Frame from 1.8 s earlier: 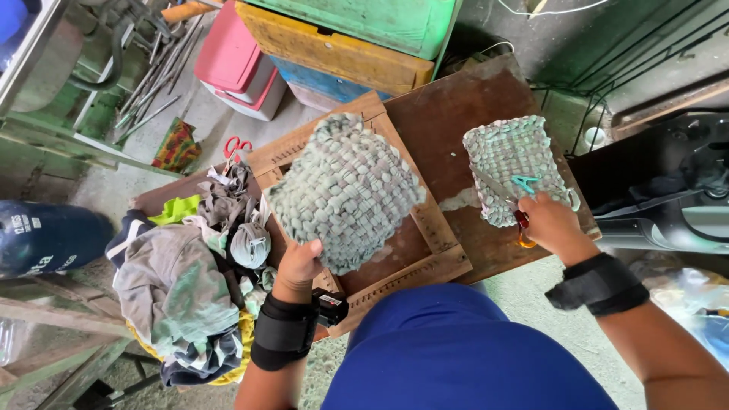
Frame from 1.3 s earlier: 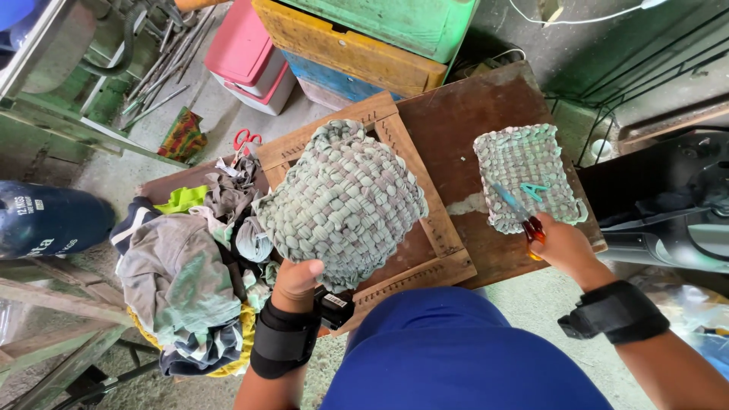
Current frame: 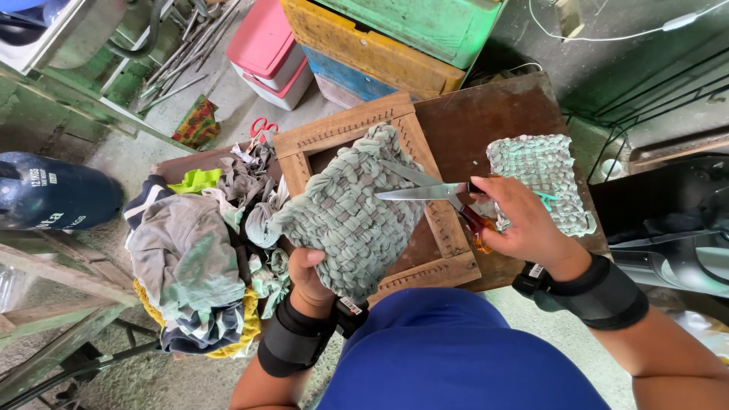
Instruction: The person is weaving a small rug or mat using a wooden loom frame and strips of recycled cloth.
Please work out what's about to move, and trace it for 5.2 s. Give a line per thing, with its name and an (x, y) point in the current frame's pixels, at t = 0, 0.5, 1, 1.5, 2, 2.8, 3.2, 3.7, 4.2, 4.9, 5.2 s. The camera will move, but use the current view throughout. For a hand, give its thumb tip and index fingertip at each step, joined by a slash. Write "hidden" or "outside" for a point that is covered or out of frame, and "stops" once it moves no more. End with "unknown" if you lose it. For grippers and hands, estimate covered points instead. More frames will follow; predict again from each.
gray-green woven mat: (353, 214) (344, 214) (340, 214) (334, 214) (346, 217) (347, 218) (352, 212) (358, 182) (343, 169) (380, 194) (377, 203)
orange-handled scissors: (448, 192) (437, 191) (444, 196) (443, 196) (444, 198) (441, 199) (440, 195) (446, 174) (519, 148) (514, 171) (514, 171)
left hand: (317, 253)/(345, 190) (305, 247)/(335, 185) (297, 244)/(327, 182) (293, 244)/(326, 180) (289, 229)/(328, 171) (294, 221)/(340, 182) (298, 209)/(343, 170) (309, 178)/(351, 147) (302, 156)/(345, 128) (338, 192)/(376, 160) (326, 205)/(364, 174)
right hand: (484, 224)/(473, 178) (477, 226)/(461, 182) (484, 224)/(464, 188) (478, 229)/(463, 187) (489, 224)/(472, 176) (481, 229)/(460, 184) (475, 220)/(461, 182) (475, 200)/(463, 167) (519, 174)/(526, 157) (464, 169)/(456, 152) (433, 200)/(421, 163)

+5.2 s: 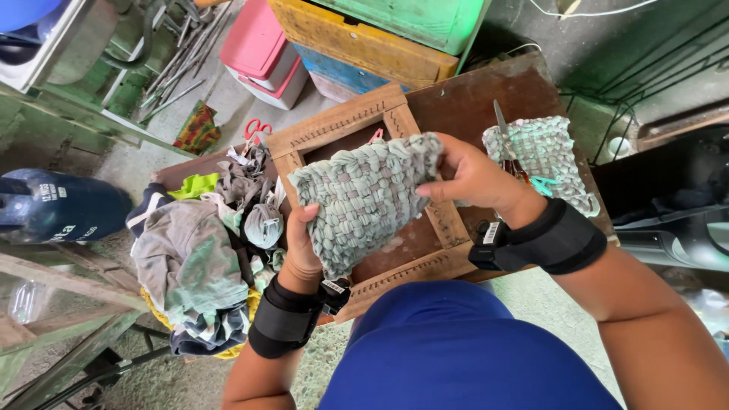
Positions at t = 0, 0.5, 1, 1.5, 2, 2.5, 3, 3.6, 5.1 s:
gray-green woven mat: (364, 199) (361, 219) (361, 224) (363, 231) (391, 209) (391, 217) (377, 189) (363, 192) (380, 192)
left hand: (312, 205)/(350, 172) (322, 232)/(343, 199) (340, 242)/(333, 233) (353, 244)/(345, 209) (367, 245)/(367, 232) (370, 254)/(369, 237) (357, 237)/(360, 222) (356, 219)/(357, 200) (349, 212)/(339, 178)
right hand: (421, 194)/(407, 157) (405, 204)/(398, 177) (395, 234)/(384, 202) (401, 230)/(388, 214) (422, 197)/(420, 176) (410, 204)/(405, 175) (420, 207)/(415, 180) (391, 207)/(391, 201) (443, 168)/(420, 155)

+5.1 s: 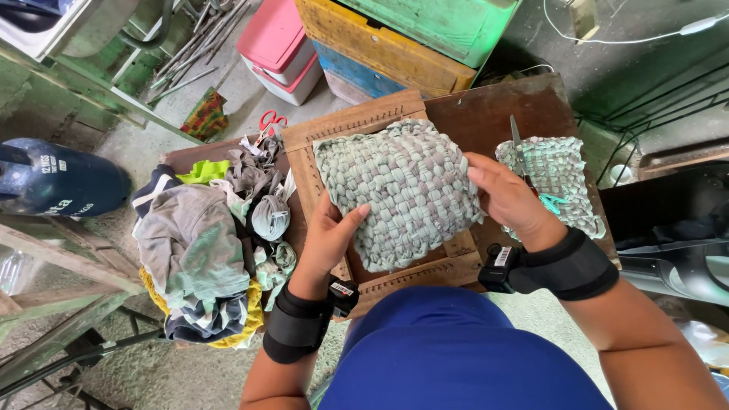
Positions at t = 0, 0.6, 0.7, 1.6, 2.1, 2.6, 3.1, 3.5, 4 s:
gray-green woven mat: (399, 191) (413, 179) (412, 179) (416, 185) (393, 192) (396, 186) (406, 196) (398, 176) (399, 198)
left hand: (367, 209)/(359, 175) (376, 231)/(349, 172) (376, 232)/(346, 173) (381, 236)/(353, 178) (353, 230)/(352, 196) (362, 246)/(350, 195) (370, 236)/(361, 201) (398, 224)/(379, 177) (342, 195)/(374, 183)
right hand: (465, 173)/(441, 158) (466, 188)/(459, 141) (468, 190)/(461, 147) (470, 195)/(465, 157) (466, 212)/(452, 181) (468, 198)/(458, 183) (465, 200)/(446, 171) (405, 242)/(389, 205) (453, 183)/(440, 164)

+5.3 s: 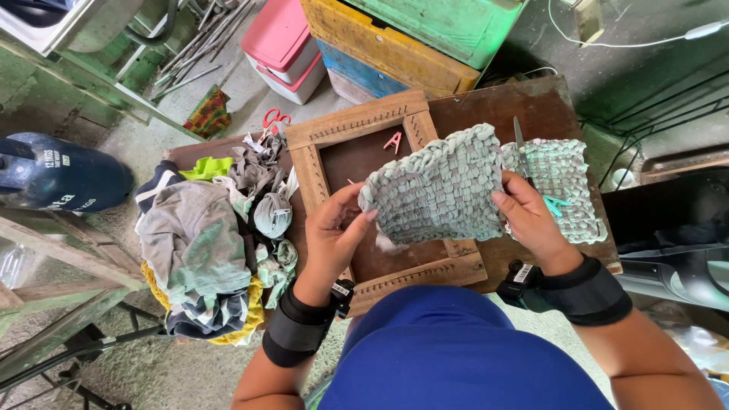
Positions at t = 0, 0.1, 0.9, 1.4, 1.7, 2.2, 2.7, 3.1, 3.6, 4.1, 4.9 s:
gray-green woven mat: (436, 191) (439, 191) (428, 217) (500, 174) (643, 138) (552, 162) (453, 193) (452, 200) (447, 200) (503, 210) (530, 198)
orange-handled scissors: (523, 159) (523, 159) (523, 159) (523, 159) (523, 159) (523, 159) (523, 159) (540, 169) (556, 169) (608, 163) (633, 183)
teal clothespin: (555, 205) (555, 205) (555, 205) (555, 205) (555, 205) hidden hidden hidden hidden hidden (619, 254)
left hand: (372, 213)/(366, 190) (373, 214)/(367, 197) (388, 225)/(383, 207) (376, 224)/(363, 183) (343, 235)/(327, 207) (353, 244)/(340, 218) (414, 258)/(422, 209) (431, 185)/(433, 156) (428, 161)/(421, 147) (543, 192)/(580, 177) (532, 153)/(539, 126)
right hand: (495, 195)/(483, 175) (497, 197)/(486, 179) (476, 222)/(468, 204) (548, 180)/(555, 163) (676, 162)/(687, 143) (606, 162)/(605, 146) (531, 182)/(540, 164) (521, 205)/(544, 182) (524, 201)/(549, 180) (580, 189)/(587, 178) (632, 210)/(624, 198)

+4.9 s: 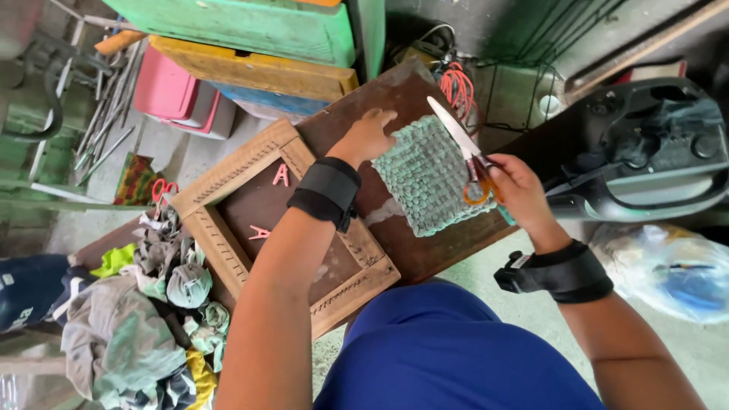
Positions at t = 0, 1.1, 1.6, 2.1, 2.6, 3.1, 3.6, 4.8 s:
orange-handled scissors: (469, 154) (403, 161) (403, 161) (403, 161) (403, 161) (403, 161) (403, 161) (419, 181)
wooden loom frame: (282, 228) (279, 244) (297, 226) stops
pink clothespin: (281, 175) (281, 175) (281, 175) (281, 175) (281, 175) hidden hidden (410, 185)
pink clothespin: (260, 233) (260, 233) (260, 233) hidden hidden hidden hidden (402, 192)
teal clothespin: (505, 213) (438, 193) (438, 193) (438, 193) (438, 193) (438, 193) (438, 193) hidden
left hand: (394, 146)/(394, 116) (252, 330)/(234, 315) (255, 311)/(234, 288) (269, 225)/(265, 214) (275, 202)/(277, 205) (281, 175)/(269, 174) (329, 187)/(316, 190) (391, 177)/(386, 179)
right hand: (491, 173)/(484, 162) (348, 294)/(332, 274) (370, 283)/(360, 259) (372, 279)/(362, 253) (390, 284)/(363, 252) (390, 284)/(364, 255) (390, 281)/(364, 254) (438, 204)/(433, 191)

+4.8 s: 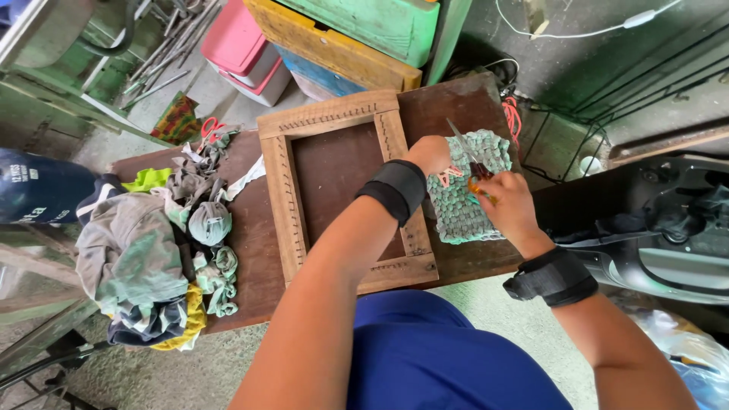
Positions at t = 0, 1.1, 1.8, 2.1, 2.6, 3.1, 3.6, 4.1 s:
orange-handled scissors: (474, 163) (319, 170) (319, 170) (319, 170) (319, 170) (319, 170) (319, 170) (396, 134)
pink clothespin: (453, 173) (297, 170) (297, 170) (297, 170) (297, 170) (297, 170) (297, 170) (384, 141)
pink clothespin: (443, 178) (297, 177) (297, 177) (297, 177) (297, 177) (297, 177) (297, 177) (377, 150)
white cloth strip: (247, 177) (262, 165) (251, 177) (270, 211) (266, 224) stops
large gray cloth: (131, 251) (131, 251) (131, 251) (131, 251) (109, 232) (81, 232) (152, 226) (162, 228)
left hand: (434, 162)/(428, 163) (261, 175)/(259, 174) (260, 197)/(264, 189) (246, 223)/(249, 223) (112, 259)/(83, 242) outside (118, 246)/(91, 233) (258, 239)/(255, 212)
right hand: (480, 193)/(480, 180) (429, 237)/(433, 223) (366, 230)/(362, 214) (378, 217)/(376, 204) (382, 240)/(384, 221) (386, 233)/(392, 211) (389, 238)/(394, 208) (435, 166)/(455, 134)

